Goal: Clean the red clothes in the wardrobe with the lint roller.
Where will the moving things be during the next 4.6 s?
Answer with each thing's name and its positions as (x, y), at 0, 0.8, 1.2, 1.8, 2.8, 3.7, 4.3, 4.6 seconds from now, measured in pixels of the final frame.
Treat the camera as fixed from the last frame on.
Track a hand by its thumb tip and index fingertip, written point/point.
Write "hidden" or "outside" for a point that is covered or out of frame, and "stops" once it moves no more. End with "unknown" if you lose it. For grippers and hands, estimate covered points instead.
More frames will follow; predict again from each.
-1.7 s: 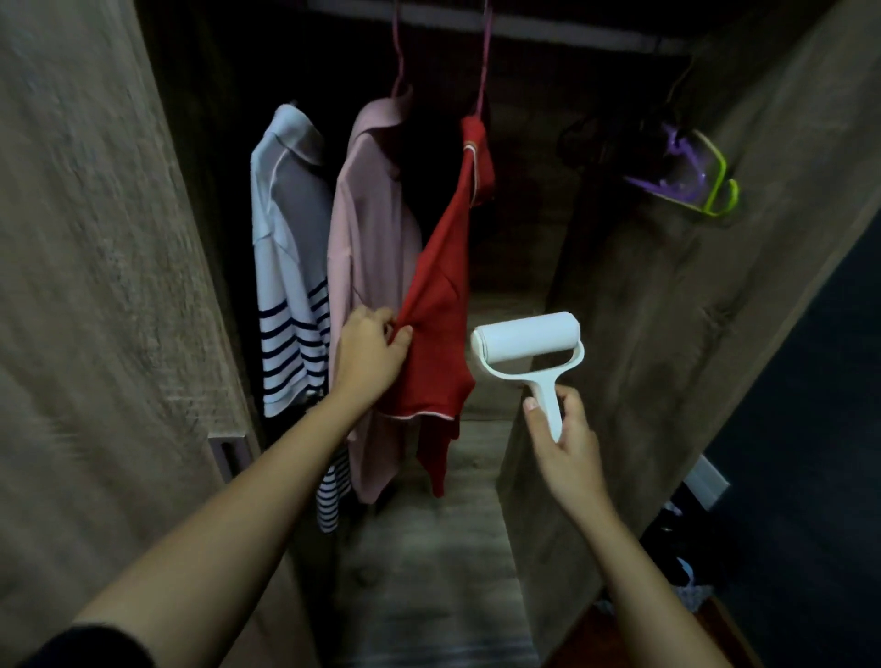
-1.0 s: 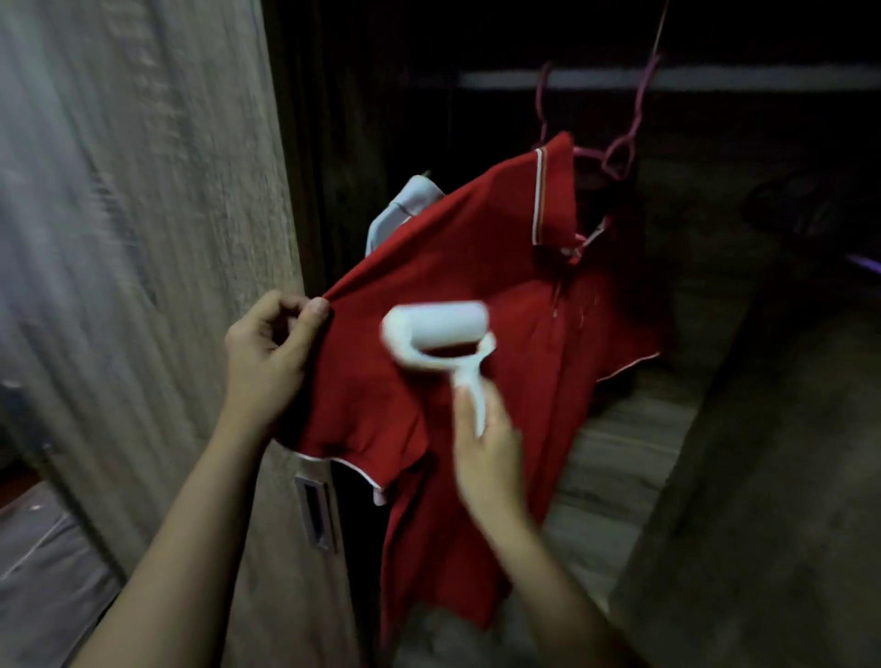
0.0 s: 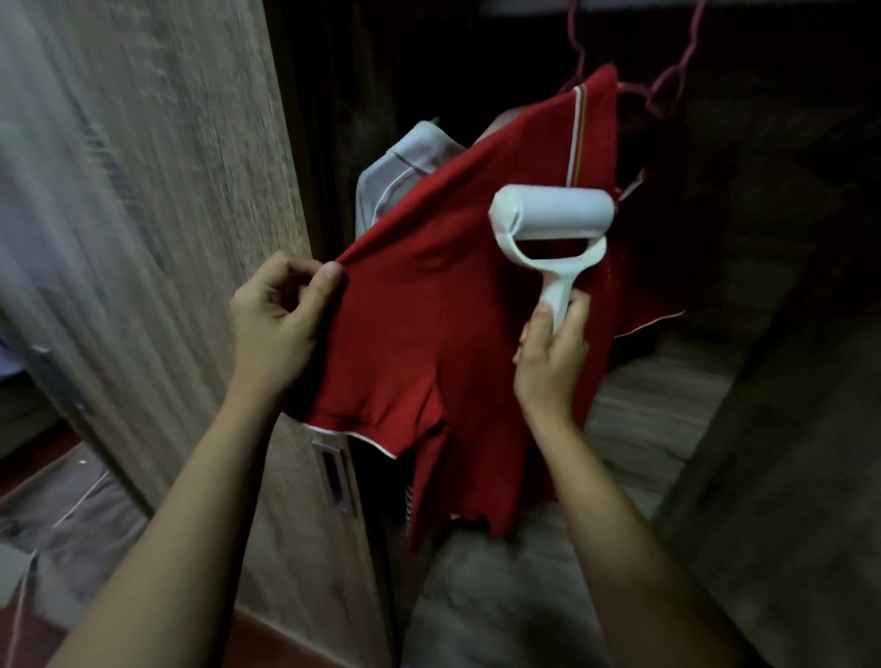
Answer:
white lint roller: (552, 230) (493, 341) (457, 486) (500, 253) (528, 332) (613, 229) (559, 329) (571, 288)
red polo shirt: (482, 303) (495, 291) (487, 286) (492, 294) (502, 295) (490, 296) (502, 301) (499, 296)
right hand: (535, 319)/(532, 313) (487, 401)/(481, 413) (477, 497)/(478, 516) (520, 329)/(508, 353) (568, 362)/(549, 383) (638, 275)/(611, 296) (594, 358)/(577, 379) (586, 341)/(568, 361)

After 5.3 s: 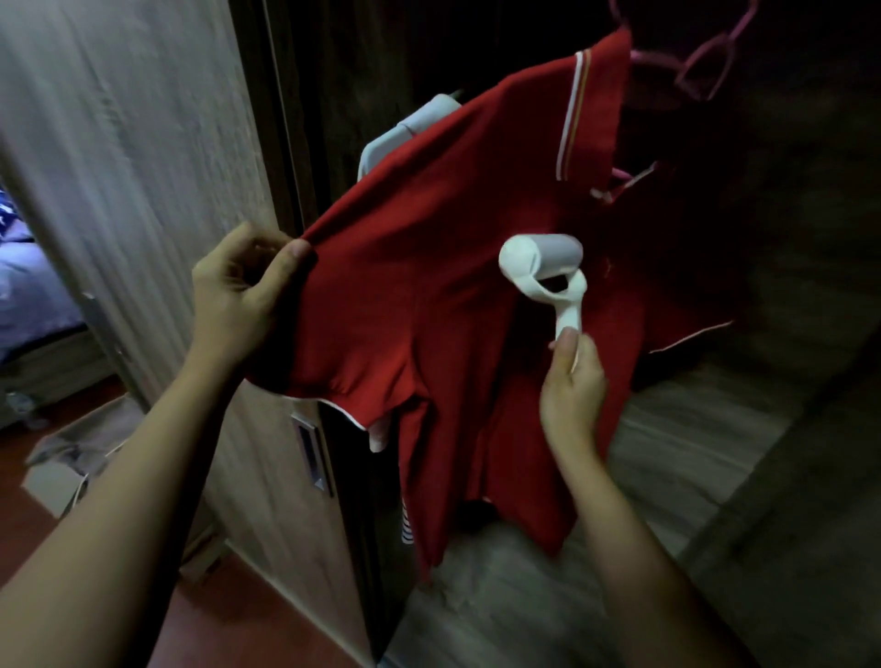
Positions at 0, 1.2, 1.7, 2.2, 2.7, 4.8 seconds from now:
white lint roller: (545, 267) (439, 340) (358, 351) (440, 351) (487, 363) (508, 463)
right hand: (568, 335)/(547, 352) (462, 388)/(465, 418) (400, 397)/(400, 419) (464, 404)/(463, 426) (504, 420)/(509, 443) (535, 493)/(527, 505)

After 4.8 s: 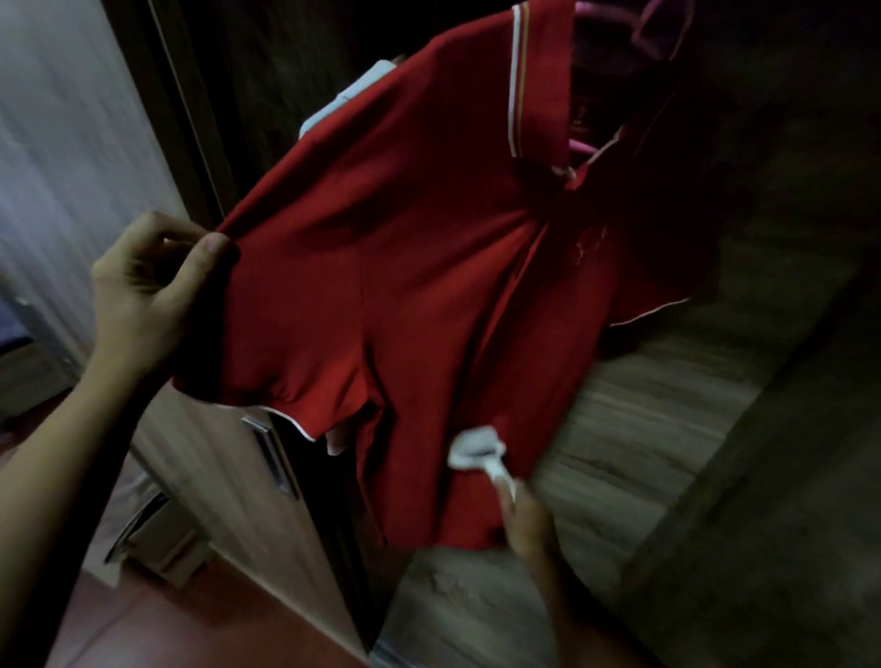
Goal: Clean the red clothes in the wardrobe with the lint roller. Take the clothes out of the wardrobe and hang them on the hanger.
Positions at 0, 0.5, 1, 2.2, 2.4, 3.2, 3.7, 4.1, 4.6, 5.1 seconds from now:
white lint roller: (479, 450) (514, 253) (426, 481) (399, 286) (384, 326) (506, 386) (599, 478) outside hidden hidden
red polo shirt: hidden (442, 268) (459, 266) (469, 271) (464, 283) (502, 290) (548, 342) stops
right hand: (504, 480)/(501, 491) (517, 332)/(511, 349) (443, 488)/(459, 516) (416, 372)/(429, 355) (418, 391)/(421, 381) (516, 445)/(529, 432) (609, 555)/(629, 545) outside unknown

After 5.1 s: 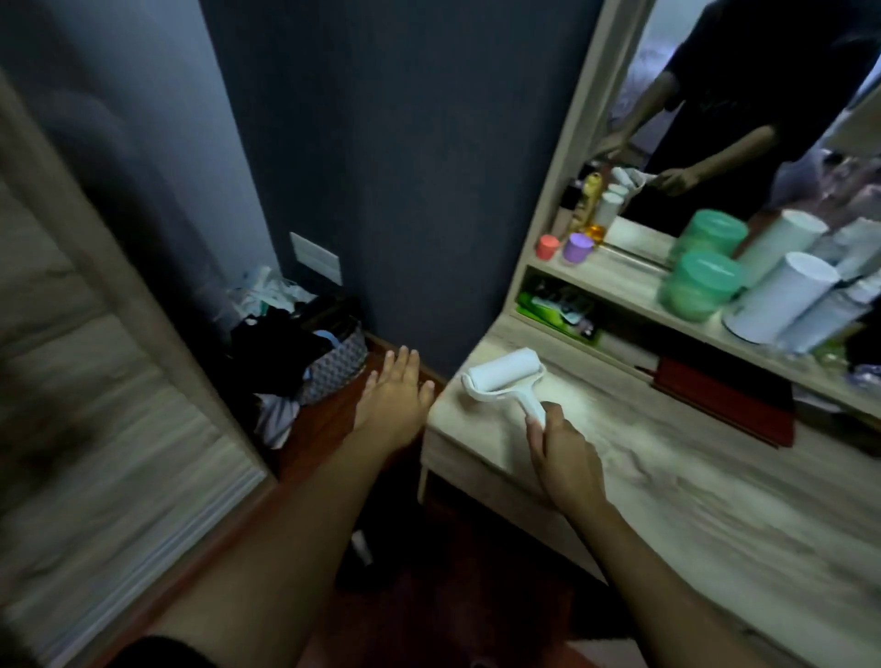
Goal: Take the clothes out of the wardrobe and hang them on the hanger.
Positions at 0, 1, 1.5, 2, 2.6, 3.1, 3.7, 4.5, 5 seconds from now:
white lint roller: (505, 379) (590, 381) (649, 367) hidden hidden hidden hidden hidden hidden
left hand: (436, 379)/(419, 347) (547, 414)/(528, 387) (523, 332)/(503, 301) (201, 14)/outside unknown
right hand: (537, 416)/(546, 415) (605, 413)/(611, 415) (583, 332)/(575, 328) (301, 9)/outside unknown

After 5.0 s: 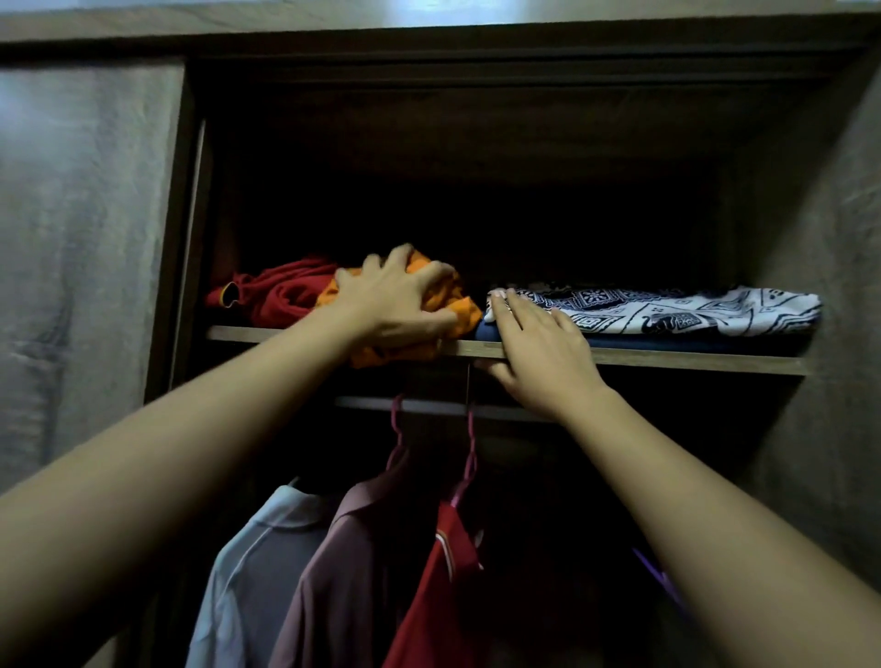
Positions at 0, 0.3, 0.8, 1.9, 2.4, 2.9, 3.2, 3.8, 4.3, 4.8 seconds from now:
orange T-shirt: (420, 306) (410, 303) (370, 296) outside outside outside outside hidden outside outside
left hand: (455, 322)/(444, 266) (436, 304)/(427, 270) (369, 330)/(370, 284) outside outside outside outside outside outside outside
right hand: (480, 354)/(496, 279) (477, 357)/(505, 279) (487, 380)/(549, 288) outside outside outside outside outside outside outside

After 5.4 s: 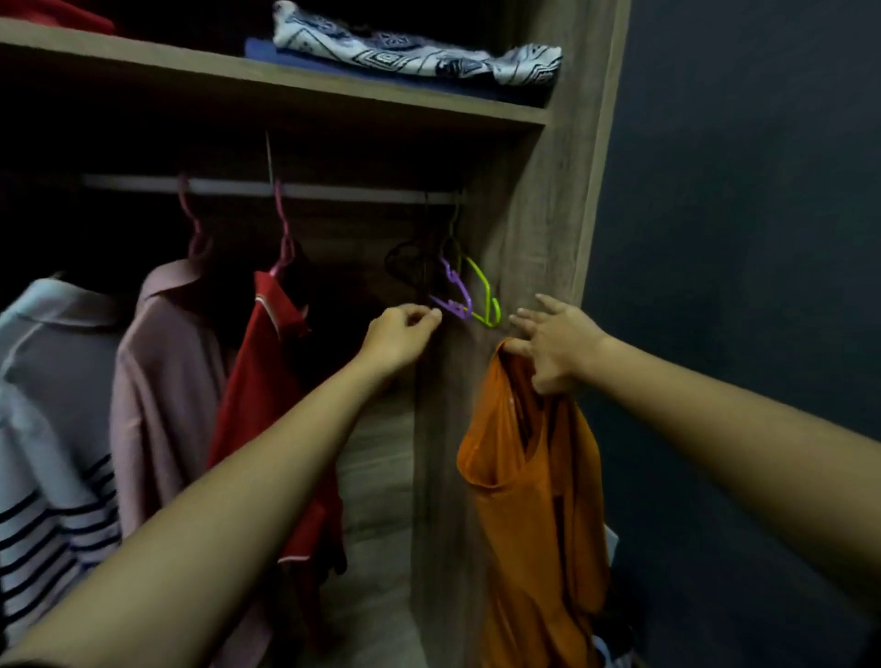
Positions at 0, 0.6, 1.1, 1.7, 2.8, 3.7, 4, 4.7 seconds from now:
orange T-shirt: (534, 510) (526, 483) (499, 507) (428, 519) outside outside outside (338, 538)
purple plastic hanger: (454, 291) (421, 320) (388, 349) (186, 483) (266, 474) (180, 449) (219, 421) (371, 309)
left hand: (435, 303)/(433, 308) (461, 254)/(434, 249) (396, 362)/(390, 361) (83, 540)/(126, 507) (128, 643)/(153, 619) outside/(60, 479) (48, 476)/(92, 434) (334, 363)/(326, 349)
right hand: (525, 373)/(496, 337) (528, 369)/(497, 330) (513, 376)/(487, 328) (455, 394)/(451, 328) (340, 437)/(341, 383) (412, 415)/(402, 462) (417, 394)/(405, 433) (356, 323)/(341, 342)

